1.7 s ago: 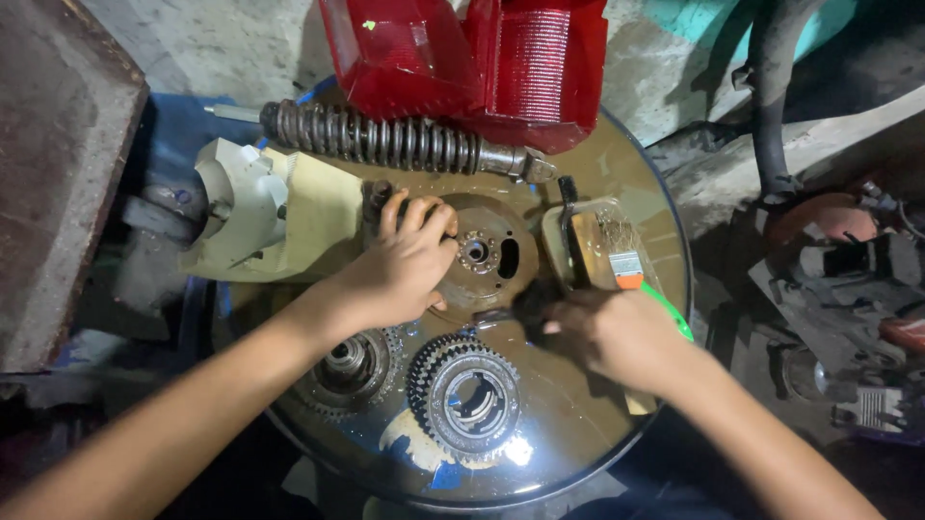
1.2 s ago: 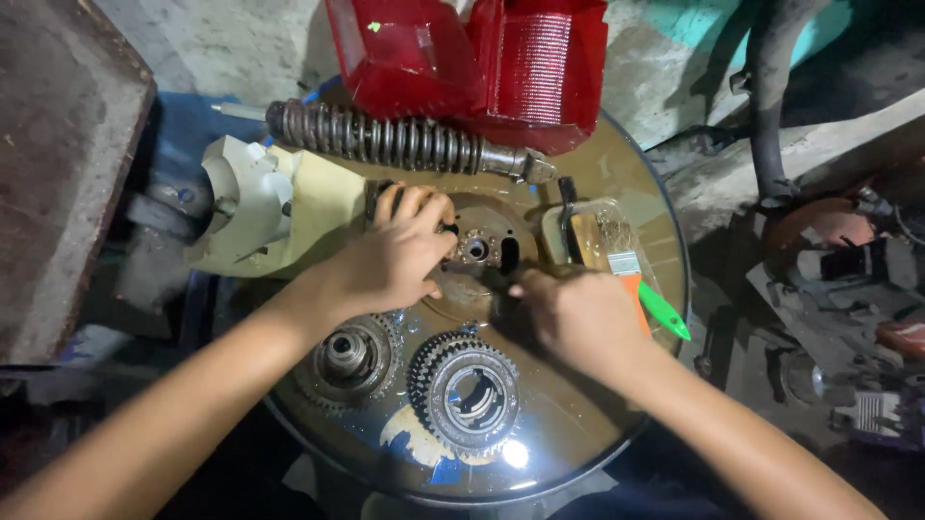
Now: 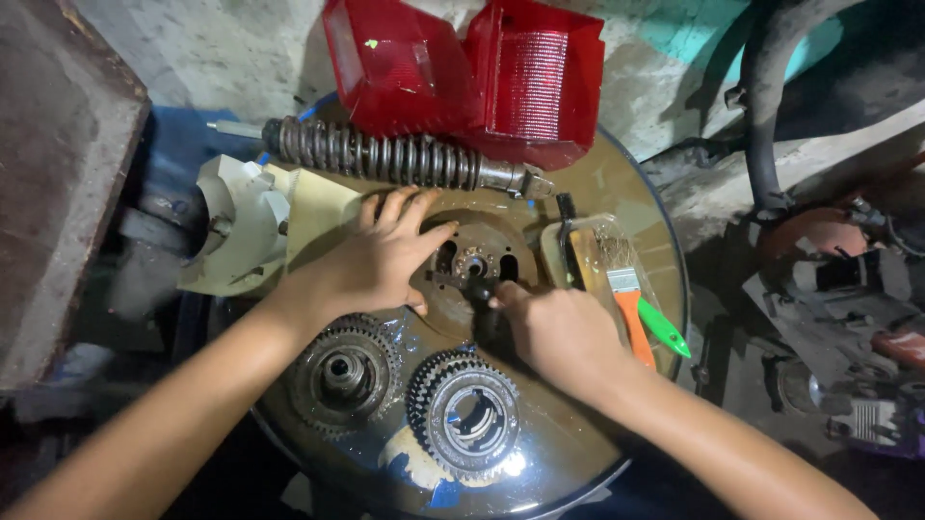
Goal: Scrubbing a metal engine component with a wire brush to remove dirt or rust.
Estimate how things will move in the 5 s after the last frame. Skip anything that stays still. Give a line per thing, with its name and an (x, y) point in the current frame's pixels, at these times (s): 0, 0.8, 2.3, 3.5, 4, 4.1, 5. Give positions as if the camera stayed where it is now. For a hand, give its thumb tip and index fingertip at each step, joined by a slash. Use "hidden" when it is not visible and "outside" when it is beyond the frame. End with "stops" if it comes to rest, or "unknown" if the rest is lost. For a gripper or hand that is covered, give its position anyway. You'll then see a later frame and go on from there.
small black wire brush: (484, 292) (499, 277) (514, 275) (519, 282) (510, 280) (502, 278) (513, 286)
right hand: (514, 313)/(505, 302) (524, 294)/(515, 287) (540, 297)/(551, 302) (546, 296)/(541, 289) (580, 325)/(526, 285) (579, 328)/(523, 283) (582, 325)/(531, 294)

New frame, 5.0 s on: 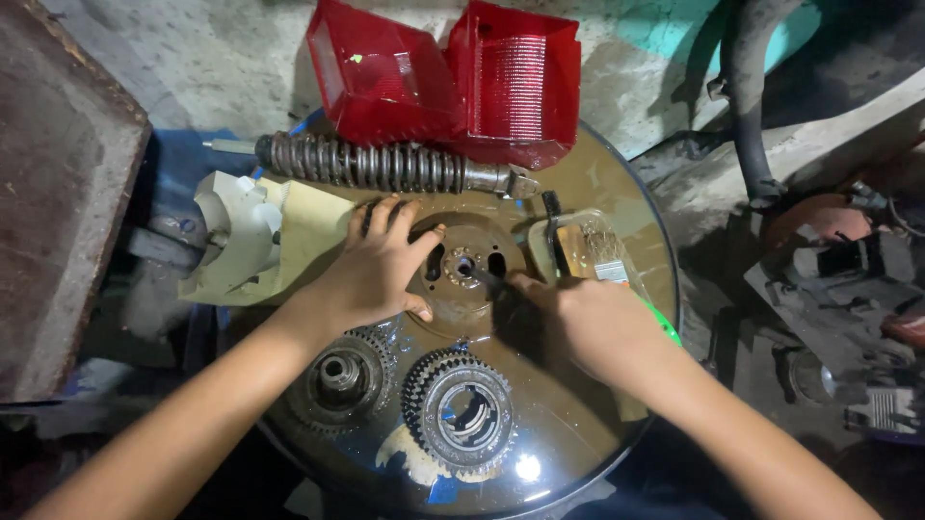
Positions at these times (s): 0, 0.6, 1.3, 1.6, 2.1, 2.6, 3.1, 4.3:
small black wire brush: (500, 283) (506, 316) (502, 328) (495, 335) (506, 330) (491, 337) (478, 325) (489, 325)
right hand: (568, 318)/(519, 290) (588, 349)/(521, 319) (582, 363)/(574, 359) (569, 377)/(569, 370) (579, 353)/(537, 338) (560, 360)/(553, 364) (558, 362)/(554, 361) (569, 355)/(552, 357)

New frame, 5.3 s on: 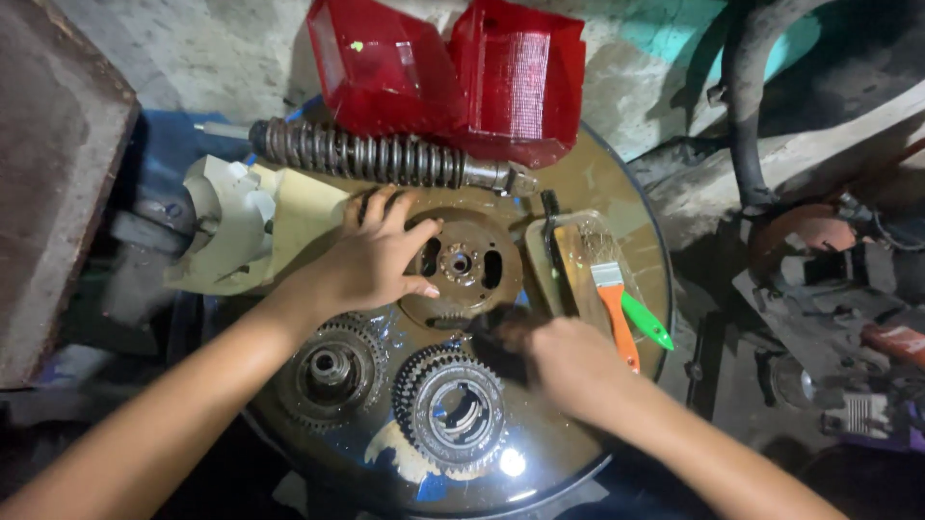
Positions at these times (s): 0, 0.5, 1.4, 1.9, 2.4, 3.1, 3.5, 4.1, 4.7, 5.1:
small black wire brush: (470, 325) (496, 322) (520, 293) (498, 308) (515, 298) (516, 307) (529, 293) (510, 319) (507, 323) (525, 300)
right hand: (532, 371)/(533, 368) (546, 351)/(526, 342) (567, 293)/(560, 286) (522, 307)/(536, 303) (542, 301)/(545, 291) (549, 304)/(554, 304) (554, 295)/(562, 295) (538, 315)/(542, 318) (529, 323)/(541, 318) (545, 300)/(563, 298)

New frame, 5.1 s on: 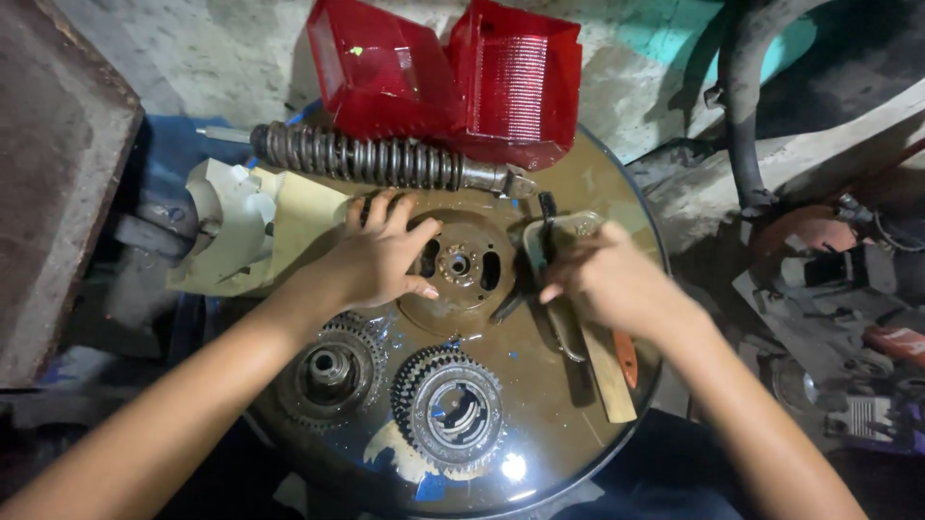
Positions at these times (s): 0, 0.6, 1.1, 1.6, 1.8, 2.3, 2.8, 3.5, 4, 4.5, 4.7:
small black wire brush: (520, 299) (515, 297) (484, 323) (512, 294) (484, 326) (497, 314) (497, 305) (521, 299) (566, 259) (573, 255) (552, 275)
right hand: (540, 299)/(558, 297) (542, 289)/(549, 283) (516, 320)/(525, 313) (544, 294)/(555, 290) (517, 325)/(529, 320) (528, 309)/(534, 310) (525, 305)/(530, 304) (578, 306)/(580, 306) (600, 298)/(583, 263) (610, 292)/(608, 263) (615, 325)/(588, 280)

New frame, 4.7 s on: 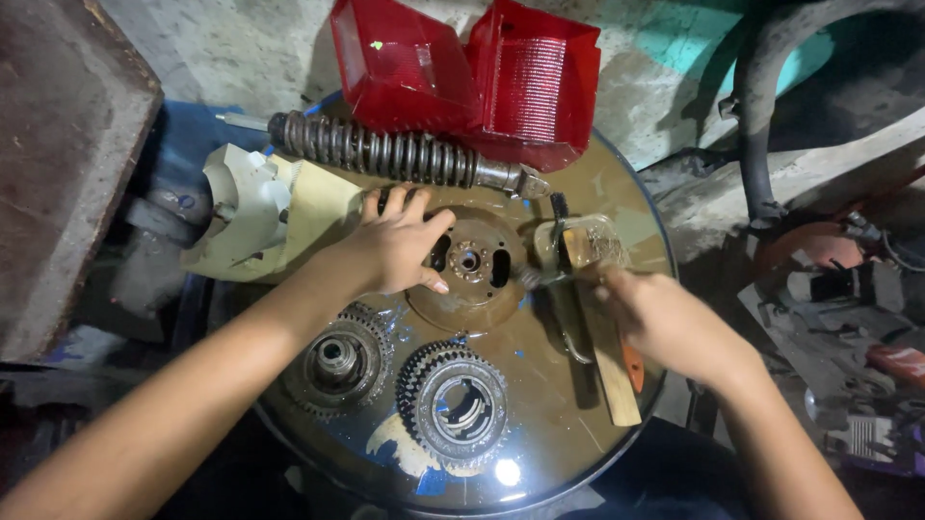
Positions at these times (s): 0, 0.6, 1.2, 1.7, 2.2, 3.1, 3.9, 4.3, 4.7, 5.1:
small black wire brush: (564, 277) (509, 315) (511, 314) (494, 333) (535, 314) (554, 279) (550, 293) (536, 305) (528, 302) (540, 286)
left hand: (444, 286)/(445, 224) (444, 284)/(445, 224) (446, 286)/(446, 224) (445, 283)/(447, 222) (445, 285)/(446, 224) (456, 295)/(466, 244) (489, 307)/(486, 295) (476, 297)/(481, 283) (463, 300)/(475, 256) (459, 298)/(476, 251)
right hand: (625, 329)/(599, 284) (575, 330)/(533, 323) (570, 342)/(553, 334) (554, 358)/(549, 352) (597, 337)/(581, 322) (616, 303)/(597, 298) (616, 318)/(612, 318) (588, 316)/(574, 313) (592, 309)/(559, 301) (596, 300)/(571, 295)

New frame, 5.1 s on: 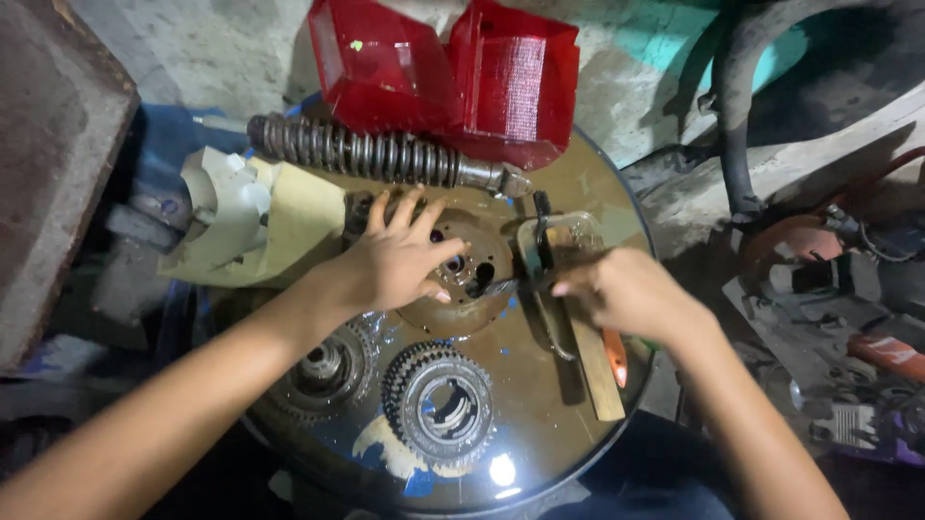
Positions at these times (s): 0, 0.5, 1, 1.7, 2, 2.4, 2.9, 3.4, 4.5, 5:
small black wire brush: (523, 283) (511, 305) (530, 287) (524, 293) (508, 300) (572, 256) (550, 253) (556, 260) (555, 272) (565, 277)
right hand: (579, 295)/(554, 291) (534, 312)/(530, 309) (561, 304)/(562, 293) (555, 325)/(543, 305) (550, 336)/(535, 317) (588, 285)/(591, 265) (578, 306)/(568, 271) (582, 304)/(577, 270) (580, 306)/(577, 285) (588, 303)/(587, 284)

